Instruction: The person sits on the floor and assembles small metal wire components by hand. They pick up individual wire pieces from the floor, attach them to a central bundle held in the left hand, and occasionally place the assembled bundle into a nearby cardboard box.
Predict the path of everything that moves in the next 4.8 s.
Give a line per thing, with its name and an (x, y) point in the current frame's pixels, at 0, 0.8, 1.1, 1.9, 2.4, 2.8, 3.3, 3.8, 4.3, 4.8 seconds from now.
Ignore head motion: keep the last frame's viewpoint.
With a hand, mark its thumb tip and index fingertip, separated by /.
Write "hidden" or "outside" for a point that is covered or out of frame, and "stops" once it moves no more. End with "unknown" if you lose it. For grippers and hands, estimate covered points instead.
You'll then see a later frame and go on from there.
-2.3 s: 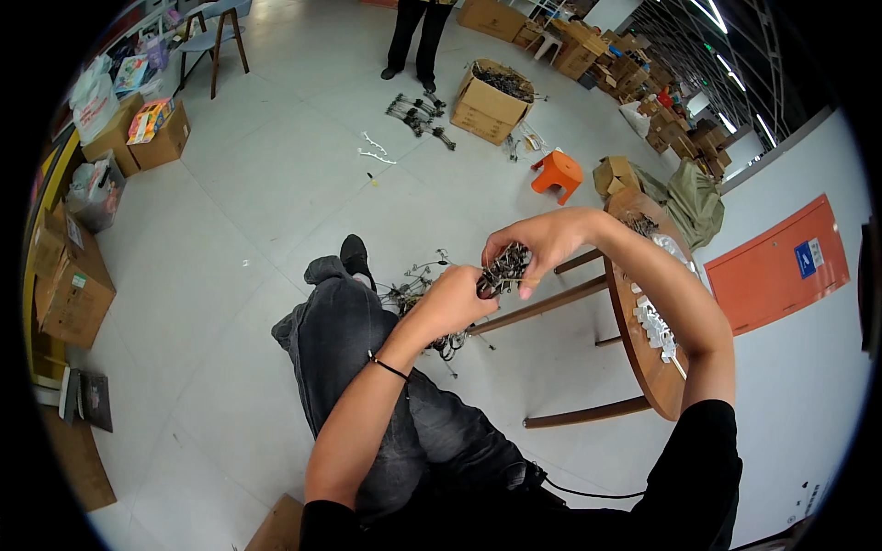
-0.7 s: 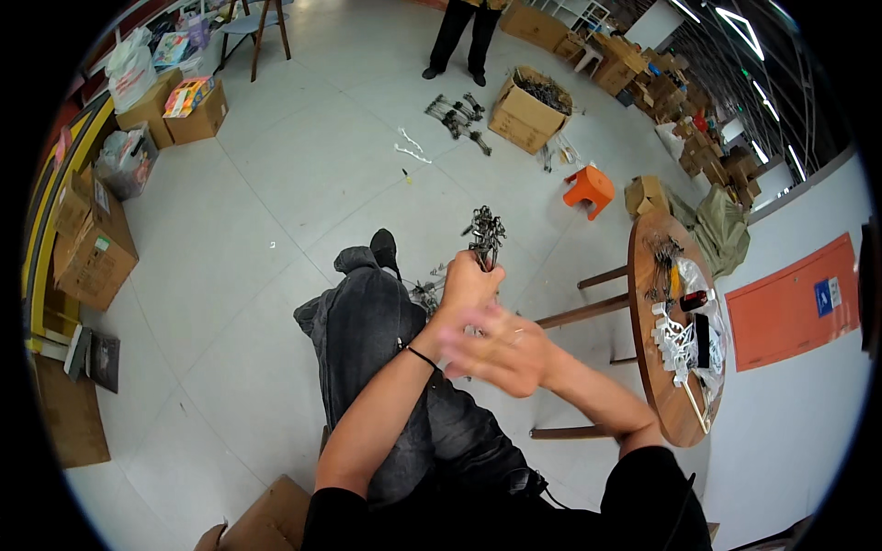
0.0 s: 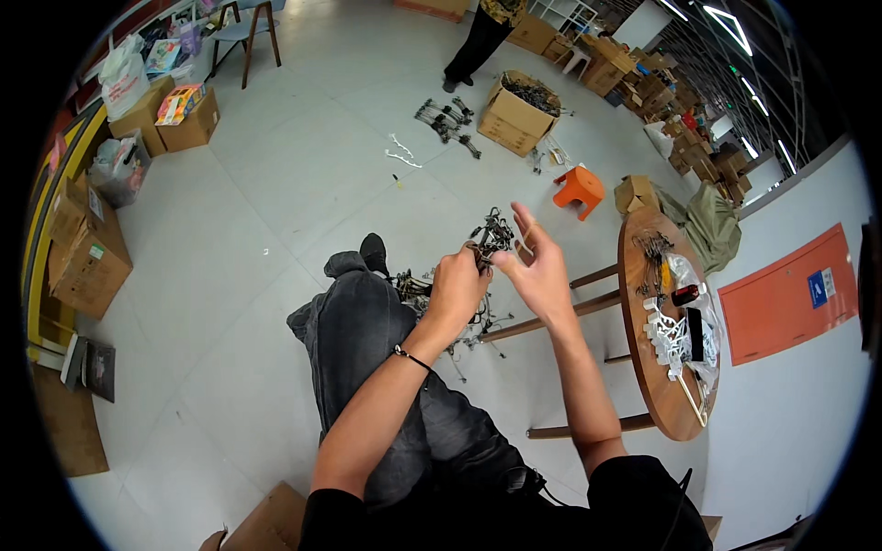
thick bundle of metal clip hangers: (488, 244) (455, 240) (448, 256) (439, 276) (441, 266) (440, 268) (440, 267) (531, 236) (483, 262) (498, 259)
left hand: (485, 266)/(479, 263) (477, 251)/(469, 260) (452, 226)/(454, 234) (408, 223)/(436, 233) (412, 212)/(432, 226) (411, 219)/(421, 232) (426, 226)/(435, 231) (437, 223)/(447, 226) (444, 233)/(450, 230) (469, 228)/(480, 232)
right hand: (486, 257)/(511, 213) (484, 260)/(472, 277) (501, 264)/(461, 261) (464, 315)/(461, 310) (491, 302)/(465, 300) (518, 291)/(477, 306) (471, 318)/(466, 297) (525, 276)/(516, 268) (484, 317)/(480, 298) (514, 329)/(488, 292)

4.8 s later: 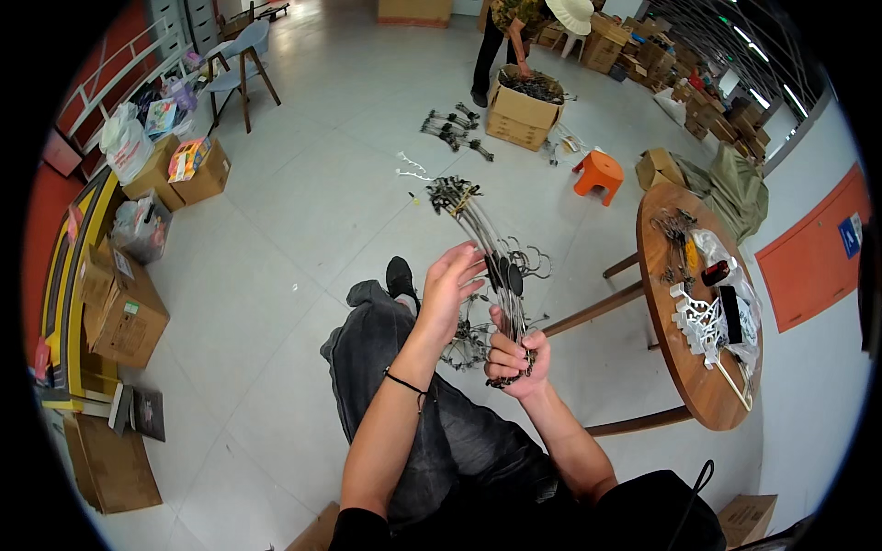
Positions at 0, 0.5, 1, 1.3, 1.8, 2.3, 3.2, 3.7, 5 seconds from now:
thick bundle of metal clip hangers: (502, 273) (447, 284) (442, 285) (454, 286) (534, 254) (432, 261) hidden outside hidden
left hand: (466, 247)/(482, 247) (433, 245)/(443, 254) (403, 246)/(428, 261) (423, 243)/(446, 257) (462, 251)/(465, 258) (412, 242)/(443, 249) unknown
right hand: (527, 342)/(496, 308) (471, 342)/(456, 325) (514, 309)/(477, 309) (493, 319)/(463, 321) (540, 272)/(542, 280) (444, 321)/(441, 293) (469, 311)/(463, 303) (458, 309)/(457, 301) unknown

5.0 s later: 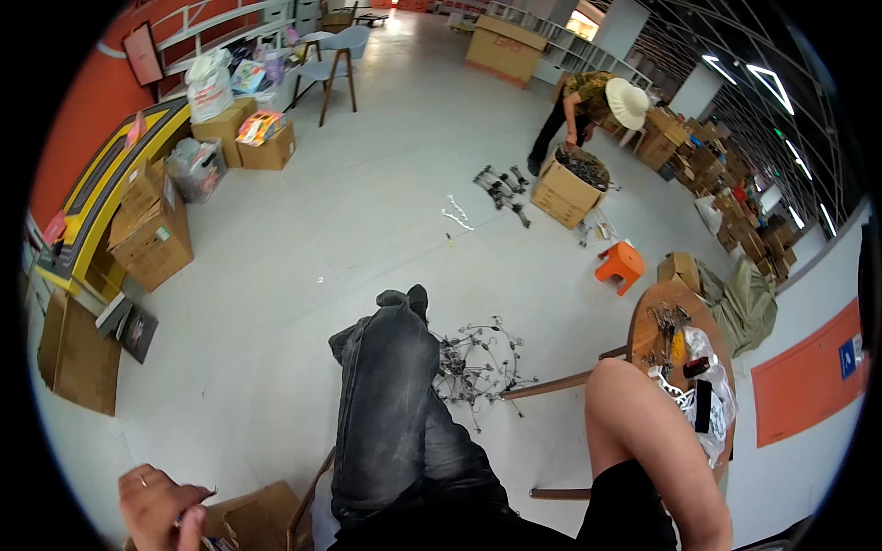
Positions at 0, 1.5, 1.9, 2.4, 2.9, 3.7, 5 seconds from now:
fanned bunch of metal clip hangers: (469, 369) (469, 369) (469, 369) (469, 369) (472, 352) (522, 334) (539, 457)
left hand: (199, 510)/(196, 499) (353, 377)/(358, 382) (370, 323)/(373, 323) (326, 318)/(327, 323) (323, 320)/(325, 323) (327, 331)/(332, 333) (321, 329)/(324, 330)
right hand: outside (724, 399)/(705, 413) (474, 370)/(472, 377) (424, 381)/(424, 366) (479, 326)/(481, 335) (566, 301)/(562, 303) (570, 426)/(568, 428)

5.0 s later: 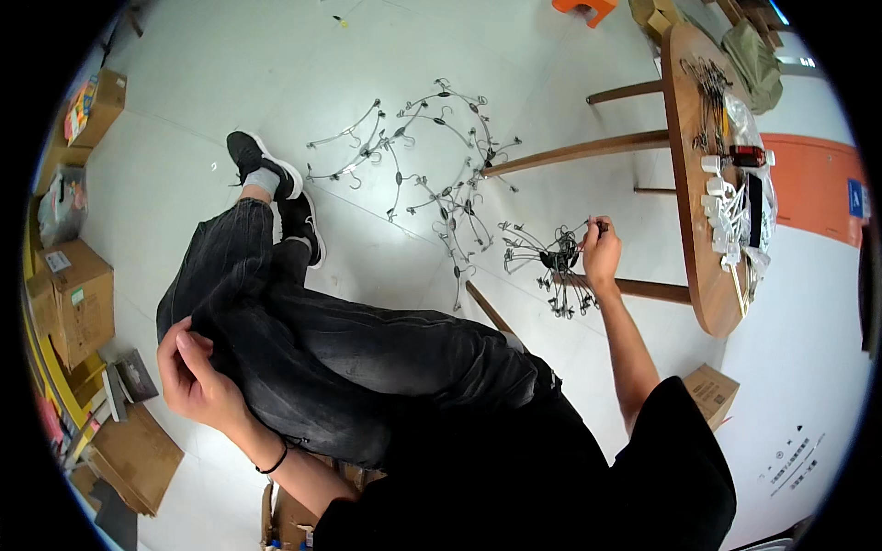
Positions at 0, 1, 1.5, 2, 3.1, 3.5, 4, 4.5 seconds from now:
fanned bunch of metal clip hangers: (557, 259) (571, 237) stops
small bundle of metal clip hangers: hidden hidden hidden (397, 293) (382, 199) (421, 202) (433, 195) (368, 200)
metal clip hanger: hidden hidden (452, 225) (436, 249) (477, 170) (489, 190) (453, 193) hidden
left hand: (180, 333)/(188, 320) (160, 404)/(166, 400) (166, 420)/(169, 418) (180, 454)/(179, 448) (405, 228)/(427, 238) (417, 192)/(429, 174) (420, 183)/(426, 160) (345, 184)/(364, 177)
right hand: (592, 222)/(589, 225) (450, 279)/(452, 273) (455, 242)/(458, 236) (431, 297)/(428, 295) (495, 237)/(472, 228) (519, 236)/(514, 227) (478, 240)/(472, 230) (463, 261)/(462, 242)

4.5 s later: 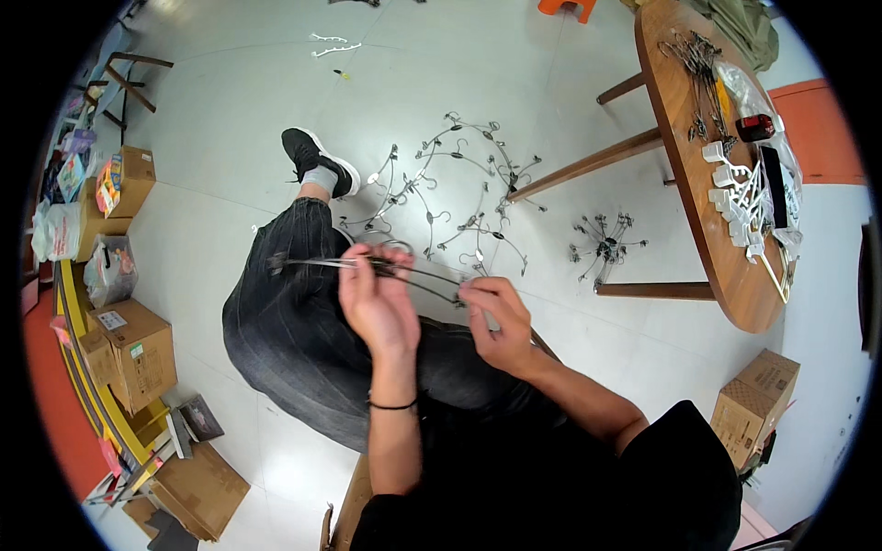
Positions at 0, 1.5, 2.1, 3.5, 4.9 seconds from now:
small bundle of metal clip hangers: (375, 264) (218, 349) (258, 271) (357, 248) (234, 343)
metal clip hanger: (478, 242) (472, 260) (536, 281) (453, 257) hidden
left hand: (352, 255)/(369, 244) (175, 326)/(177, 313) (232, 252)/(237, 227) (355, 221)/(382, 220) (200, 322)/(206, 309)
right hand: (472, 304)/(466, 288) (469, 280)/(475, 278) (516, 230)/(511, 237) (416, 157)/(397, 160) (469, 280)/(478, 267)

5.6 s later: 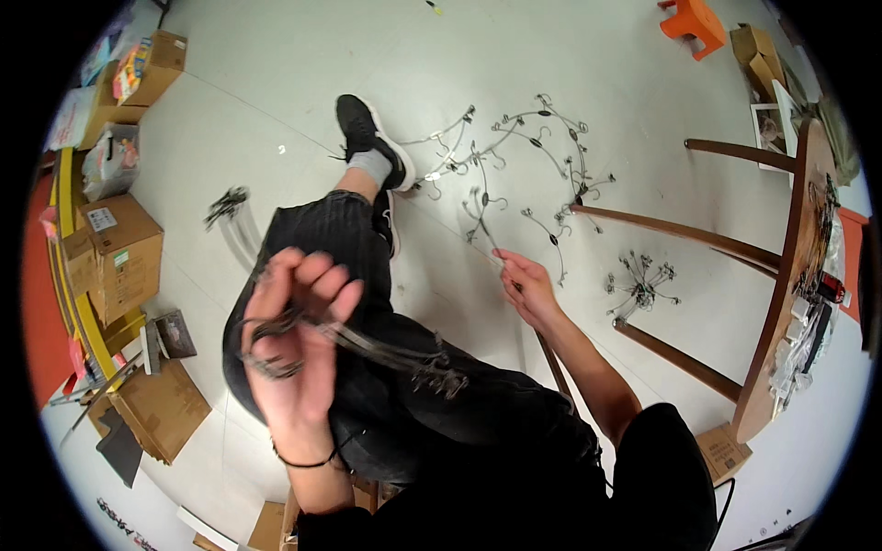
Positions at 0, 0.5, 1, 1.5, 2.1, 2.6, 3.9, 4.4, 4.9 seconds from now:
small bundle of metal clip hangers: (306, 320) (350, 321) (290, 347) (285, 330) (363, 281) (376, 301) (302, 332) (344, 300) (388, 285)
metal clip hanger: (482, 223) (371, 317) hidden hidden hidden hidden hidden hidden hidden
metal clip hanger: (485, 197) (485, 197) (485, 197) (474, 211) (388, 283) hidden hidden hidden hidden
metal clip hanger: (553, 238) (553, 238) (553, 238) (553, 238) (553, 238) (553, 238) (552, 238) (500, 262) (410, 244)
left hand: (263, 287)/(293, 257) (320, 275)/(361, 261) (246, 327)/(242, 304) (251, 312)/(248, 296) (344, 255)/(368, 227) (362, 261)/(390, 243) (264, 290)/(280, 287) (313, 255)/(336, 252) (367, 241)/(402, 250)
right hand: (508, 264)/(495, 253) (451, 362)/(416, 335) (474, 238)/(487, 246) (462, 247)/(464, 251) (462, 323)/(448, 303) (474, 350)/(442, 330) (524, 233)/(536, 224) (480, 269)/(482, 265) (485, 313)/(459, 285)

